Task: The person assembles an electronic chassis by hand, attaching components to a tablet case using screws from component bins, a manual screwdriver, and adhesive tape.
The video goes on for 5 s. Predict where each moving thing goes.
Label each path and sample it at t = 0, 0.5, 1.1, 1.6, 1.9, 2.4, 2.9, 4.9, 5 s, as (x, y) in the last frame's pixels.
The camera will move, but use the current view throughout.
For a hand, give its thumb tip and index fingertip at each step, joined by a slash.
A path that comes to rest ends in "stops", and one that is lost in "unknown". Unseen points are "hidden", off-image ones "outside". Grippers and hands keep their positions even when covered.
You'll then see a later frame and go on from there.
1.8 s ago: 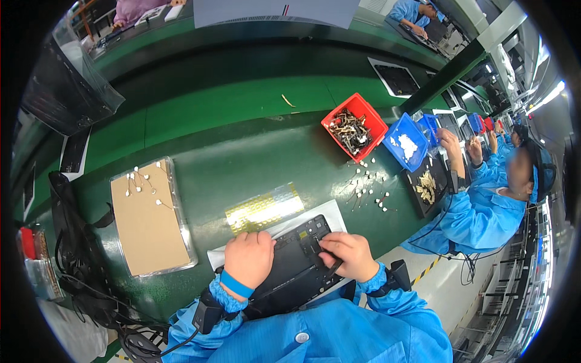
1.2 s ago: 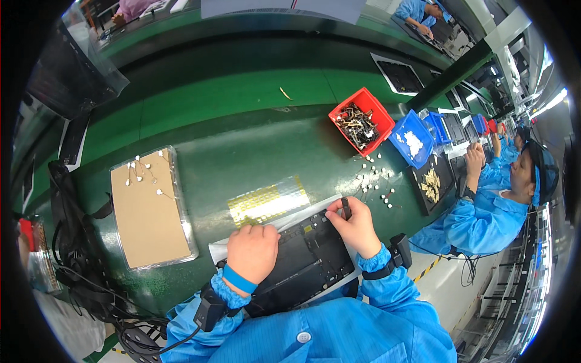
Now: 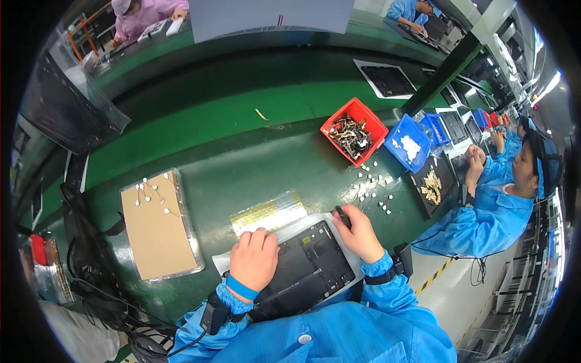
black tablet case: (292, 272) (310, 272) (208, 103) (216, 98) (274, 103) stops
white foam sheet: (290, 263) (313, 262) (213, 103) (224, 97) (280, 102) stops
black tweezers: (343, 217) (384, 213) (382, 215) (369, 222) (393, 230) (389, 221) (390, 225) (387, 215) (387, 215)
left hand: (275, 251)/(272, 240) (277, 246)/(276, 241) (179, 85)/(177, 87) (205, 70)/(204, 61) (309, 147)/(319, 141) (370, 219)/(386, 206) (368, 218)/(388, 204) (366, 210)/(383, 194) (366, 210)/(383, 194)
right hand: (336, 221)/(339, 213) (363, 218)/(362, 212) (391, 205)/(368, 213) (355, 213)/(351, 217) (379, 223)/(382, 220) (389, 219)/(390, 211) (383, 219)/(387, 214) (382, 215)/(384, 209) (382, 215)/(384, 209)

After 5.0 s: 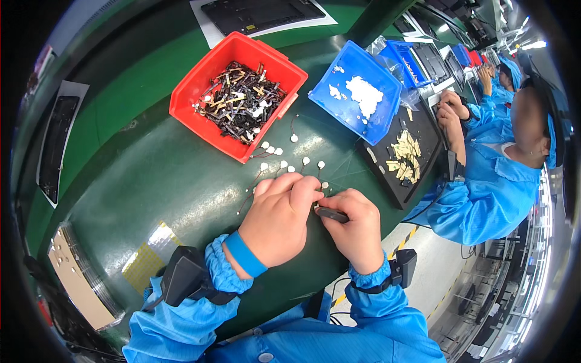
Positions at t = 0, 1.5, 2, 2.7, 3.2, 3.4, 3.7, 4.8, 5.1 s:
black tweezers: (332, 214) (356, 200) (369, 162) (359, 209) (372, 204) (381, 214) (388, 256) (331, 212) (307, 239)
small wired coin motor: (317, 205) (330, 185) hidden hidden hidden hidden hidden hidden hidden
small wired coin motor: hidden hidden (324, 186) (326, 191) (334, 190) (342, 202) (345, 245) (283, 221) (250, 243)
left hand: (292, 216)/(317, 187) (296, 207)/(318, 183) (274, 203)/(293, 173) (270, 191)/(289, 166) (287, 190)/(297, 172) (302, 196)/(309, 181) (337, 244)/(333, 222) (264, 229)/(239, 202) (186, 200)/(181, 182)
right hand: (325, 213)/(326, 205) (342, 192)/(342, 185) (368, 162)/(366, 151) (329, 201)/(330, 193) (339, 197)/(338, 192) (342, 204)/(343, 198) (344, 247)/(351, 239) (308, 211)/(306, 191) (266, 240)/(265, 232)

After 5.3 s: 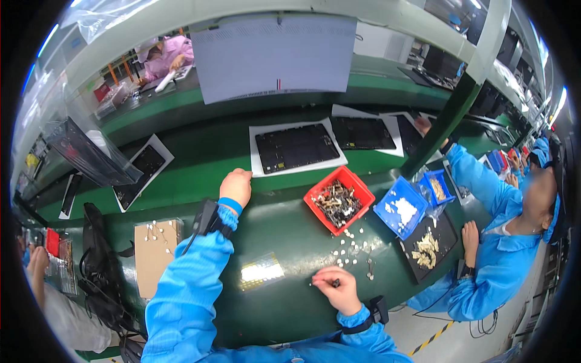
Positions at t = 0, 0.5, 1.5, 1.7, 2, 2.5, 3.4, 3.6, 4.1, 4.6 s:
black tablet case: (296, 148) (287, 146) (255, 329) (270, 324) stops
white foam sheet: (296, 149) (286, 148) (281, 333) (286, 326) stops
black tweezers: (334, 283) (340, 275) (410, 279) (366, 309) (314, 341) (306, 342) (335, 187) (369, 177) (332, 282) (324, 286)
small wired coin motor: (311, 284) (316, 269) (384, 278) (341, 311) hidden hidden hidden hidden hidden hidden
left hand: (248, 181)/(251, 175) (241, 163)/(240, 160) (295, 285)/(295, 277) (313, 289)/(310, 278) (288, 291)/(288, 280) (285, 291)/(279, 282) (280, 296)/(277, 278) (281, 296)/(279, 279) unknown
right hand: (315, 283)/(314, 278) (320, 273)/(321, 270) (387, 279)/(388, 276) (346, 310)/(347, 307) (309, 342)/(308, 338) (307, 346)/(308, 343) (339, 196)/(341, 189) (355, 182)/(358, 180) (323, 288)/(325, 286) (320, 288)/(324, 284)

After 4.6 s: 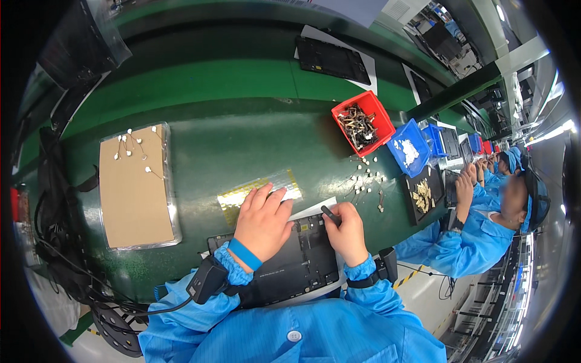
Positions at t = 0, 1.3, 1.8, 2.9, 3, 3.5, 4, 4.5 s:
black tablet case: (279, 262) (271, 259) (271, 259) (271, 259) (271, 259) (267, 259) (269, 261) (280, 263)
black tweezers: (331, 215) (329, 205) (328, 206) (325, 235) (325, 235) (322, 235) (320, 238) (368, 247)
left hand: (288, 225)/(291, 203) (281, 237)/(286, 207) (281, 238)/(286, 208) (268, 229)/(271, 226) (268, 233)/(272, 228) (270, 236)/(279, 226) (263, 236)/(262, 227) (277, 239)/(270, 234)
right hand: (327, 217)/(332, 212) (305, 206)/(316, 200) (306, 207)/(315, 203) (301, 235)/(313, 233) (300, 235)/(311, 233) (299, 235)/(310, 232) (297, 235)/(306, 233) (358, 239)/(362, 239)

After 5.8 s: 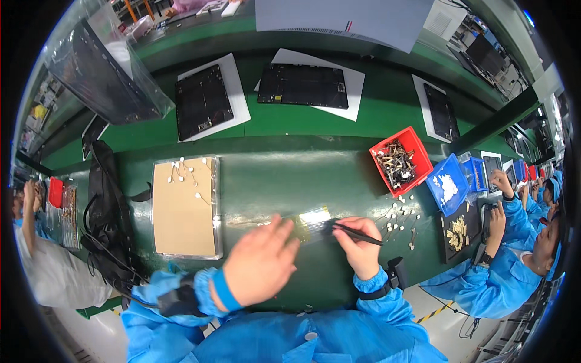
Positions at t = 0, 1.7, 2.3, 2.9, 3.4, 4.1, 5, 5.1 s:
black tablet case: (303, 86) (303, 86) (303, 86) (272, 82) (294, 35) (325, 351) (298, 291) (298, 289)
white foam sheet: (312, 84) (312, 84) (312, 84) (281, 86) (288, 77) (307, 337) (279, 272) (279, 272)
black tweezers: (357, 234) (335, 229) (353, 220) (343, 223) (358, 226) (454, 285) (346, 266) (346, 266)
left hand: (285, 262)/(294, 235) (307, 264)/(311, 234) (239, 107)/(237, 102) (218, 96)/(213, 100) (233, 30)/(212, 29) (340, 260)/(338, 248) (302, 259)/(305, 255) (302, 259)/(305, 256)
right hand: (337, 233)/(346, 227) (316, 226)/(323, 224) (334, 216)/(343, 216) (325, 219)/(333, 219) (335, 218)/(343, 216) (451, 281)/(454, 277) (326, 263)/(335, 261) (326, 263)/(334, 261)

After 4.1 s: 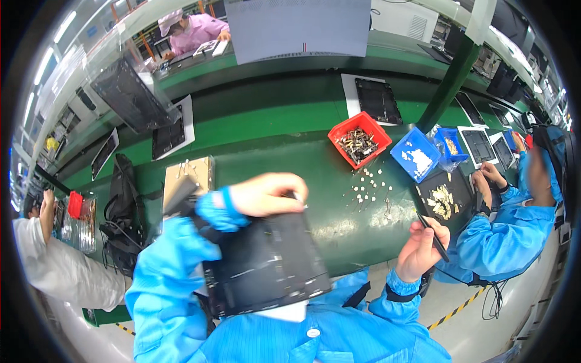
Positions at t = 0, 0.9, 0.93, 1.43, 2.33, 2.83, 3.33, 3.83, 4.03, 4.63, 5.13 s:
black tablet case: (265, 260) (277, 258) (277, 257) (276, 256) (275, 253) (280, 248) (288, 248) (284, 251) (282, 254) stops
white foam sheet: (271, 280) (267, 254) stops
black tweezers: (433, 236) (322, 237) (322, 238) (322, 236) (319, 240) (365, 235) (406, 224) (421, 229) (383, 259) (337, 294) (326, 295)
small wired coin motor: hidden (387, 215) (387, 215) (387, 215) (387, 215) (387, 215) (394, 218) (402, 228) (351, 254) (321, 286) hidden
left hand: (298, 210)/(297, 202) (284, 236)/(286, 232) (284, 237)/(286, 232) (282, 237)/(284, 232) (279, 238)/(283, 233) (275, 238)/(276, 234) stops
right hand: (427, 230)/(431, 228) (305, 237)/(312, 235) (304, 237)/(311, 235) (304, 237)/(314, 237) (301, 239)/(308, 237) (351, 227)/(354, 228) (397, 223)/(402, 222) (405, 229)/(407, 226) (359, 261)/(358, 256) (327, 293)/(323, 289) (324, 294)/(324, 291)

